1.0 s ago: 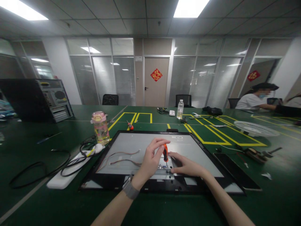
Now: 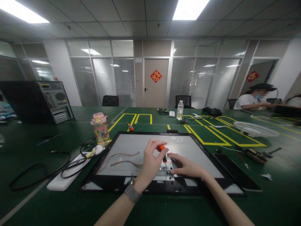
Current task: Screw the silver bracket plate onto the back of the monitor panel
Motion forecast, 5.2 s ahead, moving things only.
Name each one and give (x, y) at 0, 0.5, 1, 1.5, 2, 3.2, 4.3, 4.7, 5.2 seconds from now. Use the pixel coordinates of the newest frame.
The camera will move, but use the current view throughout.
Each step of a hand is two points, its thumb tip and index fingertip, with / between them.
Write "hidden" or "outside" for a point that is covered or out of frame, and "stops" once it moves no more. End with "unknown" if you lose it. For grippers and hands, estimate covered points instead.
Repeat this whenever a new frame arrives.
left hand: (166, 148)/(167, 145) (167, 149)/(170, 144) (164, 147)/(167, 144) (162, 147)/(166, 138) (162, 146)/(165, 139) (162, 145)/(164, 140) (162, 147)/(167, 143) stops

